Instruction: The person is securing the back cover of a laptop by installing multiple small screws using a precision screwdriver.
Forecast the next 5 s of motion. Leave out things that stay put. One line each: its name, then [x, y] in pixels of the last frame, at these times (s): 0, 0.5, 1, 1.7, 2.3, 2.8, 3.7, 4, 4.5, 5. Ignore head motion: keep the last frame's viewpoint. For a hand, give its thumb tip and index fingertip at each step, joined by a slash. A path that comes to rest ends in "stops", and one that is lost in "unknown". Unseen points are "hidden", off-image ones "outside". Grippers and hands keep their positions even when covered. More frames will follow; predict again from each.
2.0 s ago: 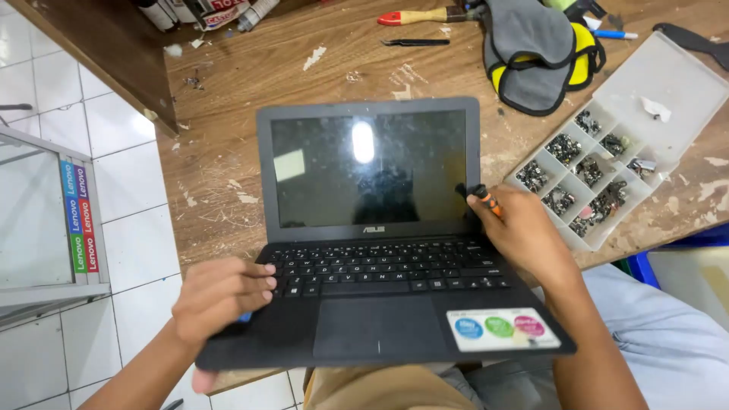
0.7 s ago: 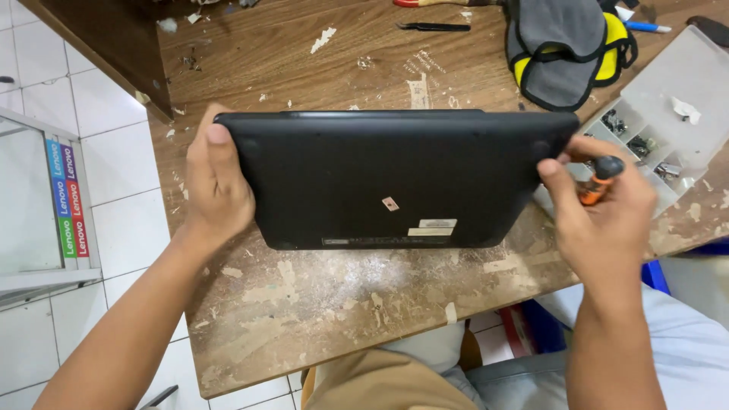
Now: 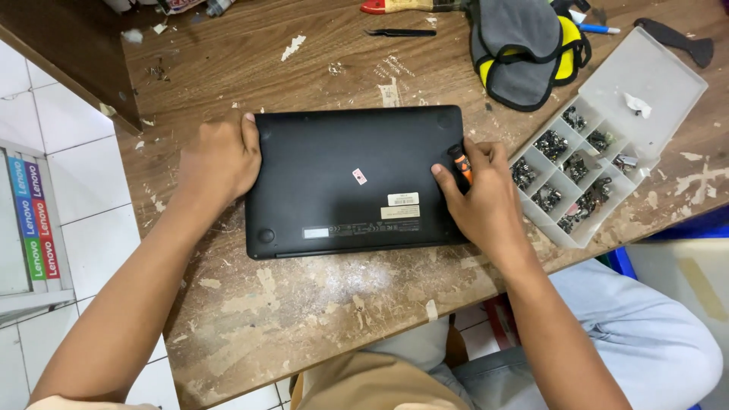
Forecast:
black ASUS laptop: [358, 180] [363, 180] [360, 182] [360, 193] [354, 198] [359, 216] [316, 226] [331, 199] [412, 163] [428, 149]
orange and black precision screwdriver: [462, 166] [466, 182] [482, 225] [657, 192] [656, 213] [665, 209] [638, 203] [632, 204] [669, 202] [684, 209]
left hand: [250, 120]/[243, 141] [250, 123]/[225, 113] [310, 156]/[292, 119] [416, 206]/[420, 147] [485, 174]/[469, 121] [471, 279]/[490, 203] [331, 222]/[263, 178] [365, 192]/[314, 137] [444, 148]/[451, 93] [526, 234]/[552, 191]
right hand: [439, 168]/[465, 142] [442, 181]/[466, 150] [453, 229]/[469, 199] [645, 182]/[622, 182] [638, 205]/[631, 208] [654, 200]/[635, 205] [647, 191]/[636, 193] [638, 192]/[626, 196] [665, 190]/[649, 194] [663, 197]/[658, 201]

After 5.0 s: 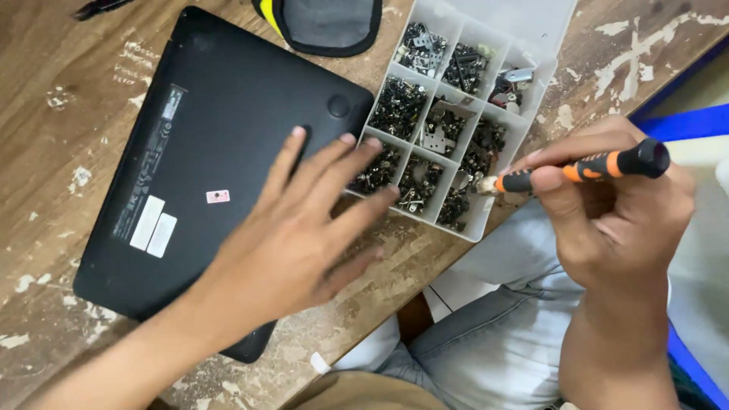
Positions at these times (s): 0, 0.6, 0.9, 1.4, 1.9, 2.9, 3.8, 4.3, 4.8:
orange and black precision screwdriver: [573, 172] [534, 178] [525, 182] [595, 162] [604, 144] [618, 139] [460, 272] [346, 322] [289, 289]
left hand: [384, 256]/[393, 193] [370, 240]/[403, 199] [372, 236]/[402, 200] [391, 241]/[401, 199] [472, 208]/[501, 161] [474, 203]/[470, 182] [352, 290]/[365, 293] [301, 311]/[289, 321] [268, 289]/[273, 252]
right hand: [539, 163]/[541, 161] [498, 172]/[502, 179] [490, 175]/[495, 182] [576, 154]/[572, 156] [596, 128]/[579, 138] [622, 123]/[597, 128] [442, 274]/[444, 258] [316, 329]/[317, 311] [291, 293]/[282, 257]

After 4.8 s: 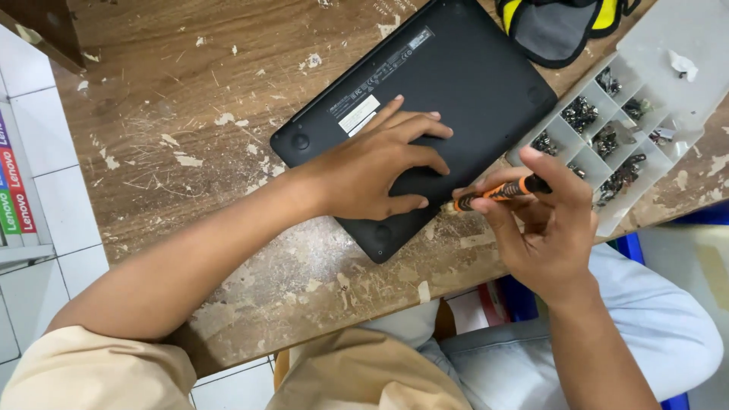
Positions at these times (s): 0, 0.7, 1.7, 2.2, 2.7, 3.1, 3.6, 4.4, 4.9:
orange and black precision screwdriver: [499, 191] [496, 193] [500, 190] [476, 195] [470, 196] [491, 209] [423, 239] [406, 251] [393, 254]
left hand: [425, 205]/[444, 178] [430, 222]/[436, 197] [441, 222]/[427, 210] [420, 214]/[442, 191] [405, 195]/[454, 169] [391, 221]/[421, 230] [396, 205]/[427, 207] stops
right hand: [482, 201]/[530, 157] [482, 200]/[535, 164] [484, 191]/[543, 157] [464, 200]/[500, 164] [469, 203]/[490, 162] [489, 216]/[534, 162] [433, 245]/[446, 213] [410, 254]/[418, 240] [400, 265]/[400, 245]

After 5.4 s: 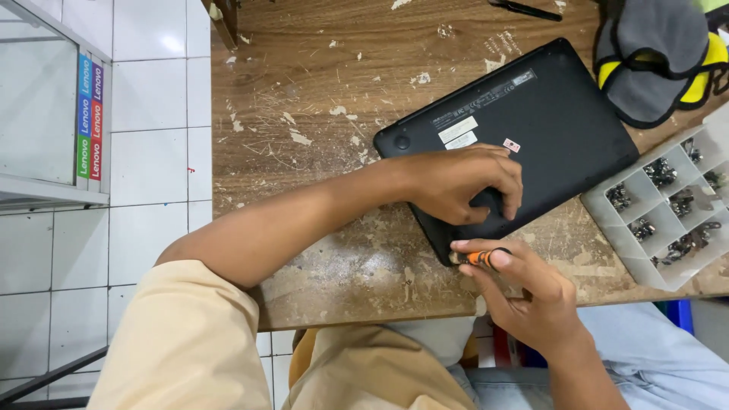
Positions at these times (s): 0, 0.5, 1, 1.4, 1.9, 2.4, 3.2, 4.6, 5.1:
orange and black precision screwdriver: [478, 259] [586, 249] [520, 238] [500, 247] [552, 245] [510, 243] [508, 245] [507, 251] [493, 258]
left hand: [483, 210]/[506, 223] [482, 231]/[505, 232] [451, 252]/[501, 231] [448, 258]/[517, 229] [450, 264]/[509, 231] [451, 254]/[514, 229] [446, 257]/[512, 230] [524, 271]/[511, 269] [526, 266]/[506, 268]
right hand: [468, 270]/[494, 250] [560, 256]/[660, 236] [504, 256]/[571, 218] [488, 263]/[535, 234] [536, 257]/[608, 237] [497, 261]/[551, 229] [495, 262]/[551, 230] [502, 260]/[499, 270] [475, 257]/[493, 260]

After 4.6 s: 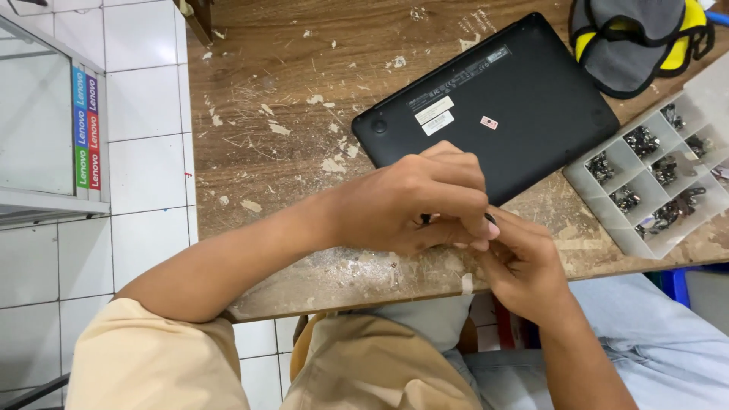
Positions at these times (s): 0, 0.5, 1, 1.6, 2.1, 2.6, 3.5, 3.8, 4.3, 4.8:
black ASUS laptop: [485, 125] [485, 125] [485, 125] [485, 125] [475, 132] [456, 129] [408, 112] stops
orange and black precision screwdriver: [476, 224] [461, 231] [482, 234] [491, 221] [550, 206] [697, 239] outside outside [696, 259] [704, 257]
left hand: [485, 239]/[473, 238] [481, 231]/[466, 237] [478, 251]/[484, 255] [479, 244]/[508, 205] [533, 159]/[555, 107] [571, 161]/[597, 112] [554, 234]/[568, 219] [556, 237]/[562, 219] [558, 233]/[570, 218] [552, 243]/[569, 218]
right hand: [478, 236]/[474, 246] [450, 235]/[468, 236] [454, 234]/[453, 224] [462, 232]/[463, 218] [543, 222]/[542, 210] [675, 239]/[675, 238] outside outside/[706, 249] [669, 244]/[665, 248] [674, 243]/[677, 247]

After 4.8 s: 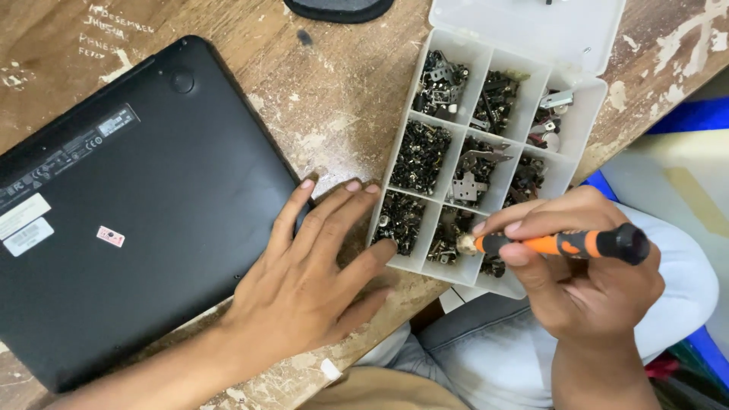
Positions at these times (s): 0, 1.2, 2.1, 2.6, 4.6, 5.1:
orange and black precision screwdriver: [552, 244] [601, 209] [606, 205] [600, 207] [443, 306] [439, 307]
tiny screw: hidden [470, 248] [469, 245] [466, 238] [330, 316] [333, 313]
left hand: [386, 284]/[385, 250] [469, 268]/[450, 227] [479, 282]/[461, 250] [463, 262]/[461, 244] unknown
right hand: [511, 238]/[520, 236] [591, 208]/[572, 197] [599, 203]/[585, 193] [597, 201]/[587, 195] [424, 315]/[446, 286] [421, 316]/[439, 288]

